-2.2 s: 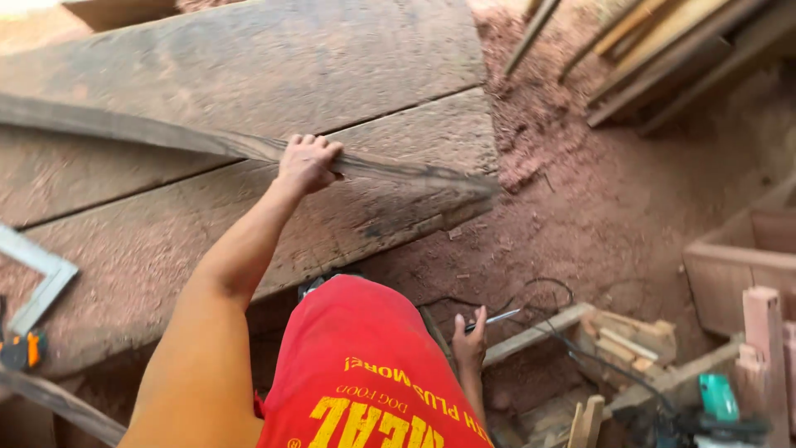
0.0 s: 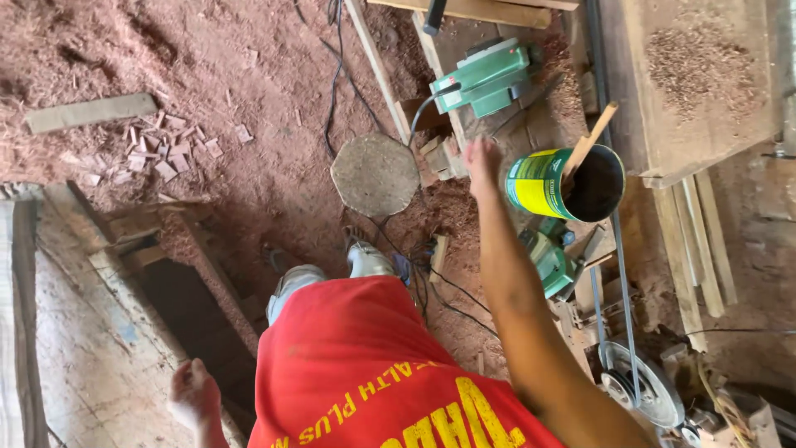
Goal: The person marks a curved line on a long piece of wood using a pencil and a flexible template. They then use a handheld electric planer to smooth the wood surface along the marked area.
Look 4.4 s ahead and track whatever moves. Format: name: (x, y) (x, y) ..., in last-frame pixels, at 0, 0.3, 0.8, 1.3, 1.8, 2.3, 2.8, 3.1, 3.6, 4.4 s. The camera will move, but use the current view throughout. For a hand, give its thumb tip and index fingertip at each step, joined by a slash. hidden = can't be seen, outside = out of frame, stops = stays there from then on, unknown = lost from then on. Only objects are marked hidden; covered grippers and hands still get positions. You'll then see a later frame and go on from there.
long dark curved wood piece: (19, 336) (19, 336) (19, 336) (19, 336) (19, 336) (19, 336) (19, 336) (19, 336) (178, 386) (169, 399)
green electric planer: (485, 78) (485, 78) (431, 42) (491, 106) (412, 181) (351, 237) (295, 254) (219, 302) (105, 220) (58, 271)
right hand: (477, 133)/(471, 150) (485, 51)/(482, 54) (440, 16)/(447, 23) (496, 78)/(500, 83) (404, 215)/(411, 209) (394, 344)/(367, 332) (368, 374)/(331, 378) (301, 394)/(256, 400) (165, 304)/(134, 290) (49, 338)/(34, 322)

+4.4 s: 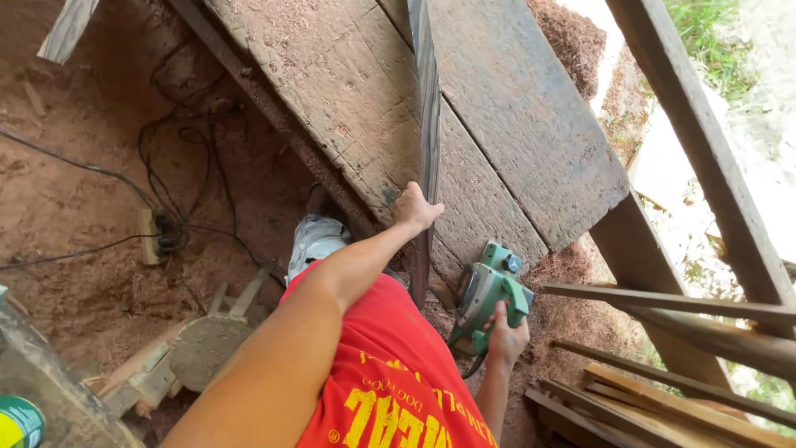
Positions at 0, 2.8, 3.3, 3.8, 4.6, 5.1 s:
long dark curved wood piece: (427, 81) (321, 89) (321, 89) (321, 89) (321, 89) (316, 45)
green electric planer: (490, 299) (471, 292) (465, 275) (467, 274) (466, 276) (423, 266)
left hand: (442, 206)/(416, 192) (406, 236)/(394, 215) unknown
right hand: (503, 301)/(505, 302) (492, 298)/(494, 300) (472, 281)/(475, 286) (475, 284)/(479, 282) (474, 287)/(482, 281) (440, 284)/(444, 276)

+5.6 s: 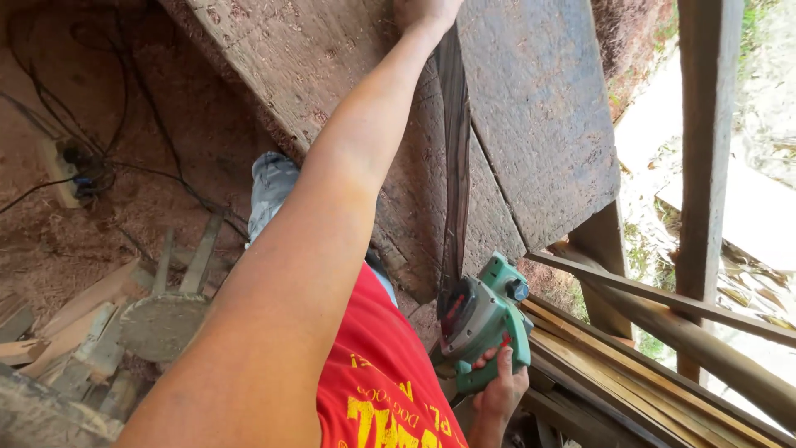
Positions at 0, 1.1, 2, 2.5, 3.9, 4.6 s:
long dark curved wood piece: (451, 68) (441, 76) (437, 70) (445, 95) (556, 196) (550, 222)
green electric planer: (485, 324) (480, 317) (448, 291) (517, 307) (598, 376) (598, 376)
pen with black cap: hidden hidden hidden hidden (459, 304) (575, 341)
left hand: outside (442, 26)/(420, 12) (446, 13)/outside (458, 36)/(417, 7) (487, 316)/(501, 287) (580, 197)/(566, 184)
right hand: (508, 348)/(506, 338) (497, 346)/(497, 334) (460, 319)/(461, 308) (514, 316)/(521, 317) (464, 305)/(467, 306) (575, 313)/(584, 308)

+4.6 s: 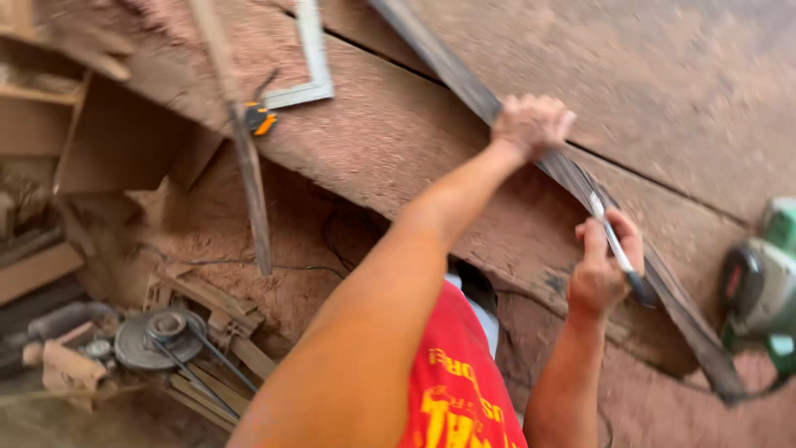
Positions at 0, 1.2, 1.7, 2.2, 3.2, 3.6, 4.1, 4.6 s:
long dark curved wood piece: (545, 157) (542, 158) (528, 161) (496, 143) (496, 156) stops
pen with black cap: (618, 253) (665, 295) (618, 286) (622, 271) (598, 262) stops
left hand: (569, 117)/(553, 116) (565, 127)/(558, 124) (560, 130)/(546, 133) (545, 136)/(536, 137) (547, 143)/(538, 144) stops
right hand: (596, 224)/(608, 214) (651, 281)/(647, 283) (612, 260)/(617, 255) (617, 243)/(619, 247) (591, 236)/(593, 237) (593, 235)/(596, 237) (593, 235)/(595, 237) (587, 235)/(589, 235)

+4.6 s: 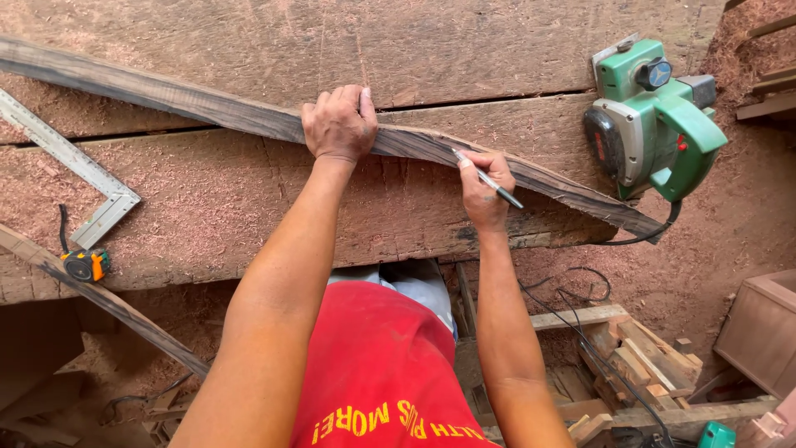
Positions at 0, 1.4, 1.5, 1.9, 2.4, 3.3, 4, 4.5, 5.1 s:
pen with black cap: (488, 179) (474, 169) (475, 170) (559, 222) (523, 195) (523, 191) (435, 280) (276, 235) (143, 258)
left hand: (364, 92)/(360, 94) (363, 93)/(361, 96) (364, 93)/(361, 99) (367, 94)/(362, 99) (369, 93)/(362, 97) (369, 91)/(365, 97) (413, 290)/(429, 276) (252, 253)/(260, 252) (215, 255)/(202, 247)
right hand: (464, 158)/(466, 156) (453, 147)/(456, 148) (455, 149)/(458, 150) (547, 193)/(548, 196) (508, 169)/(511, 169) (512, 167)/(513, 168) (429, 279)/(424, 270) (425, 262)/(431, 244) (482, 282)/(494, 269)

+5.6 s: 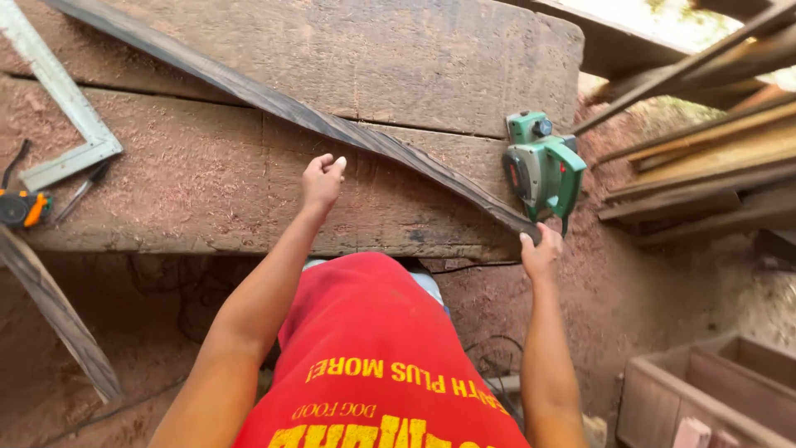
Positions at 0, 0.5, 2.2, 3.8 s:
long dark curved wood piece: (305, 117) (273, 118) (250, 73) (219, 91)
metal try square: (68, 97) (68, 97) hidden (203, 121)
left hand: (343, 158)/(332, 155) (323, 213)/(316, 213) unknown
right hand: (527, 232)/(541, 221) (525, 217)/(527, 215) (477, 216)/(507, 191) (438, 228)/(459, 207)

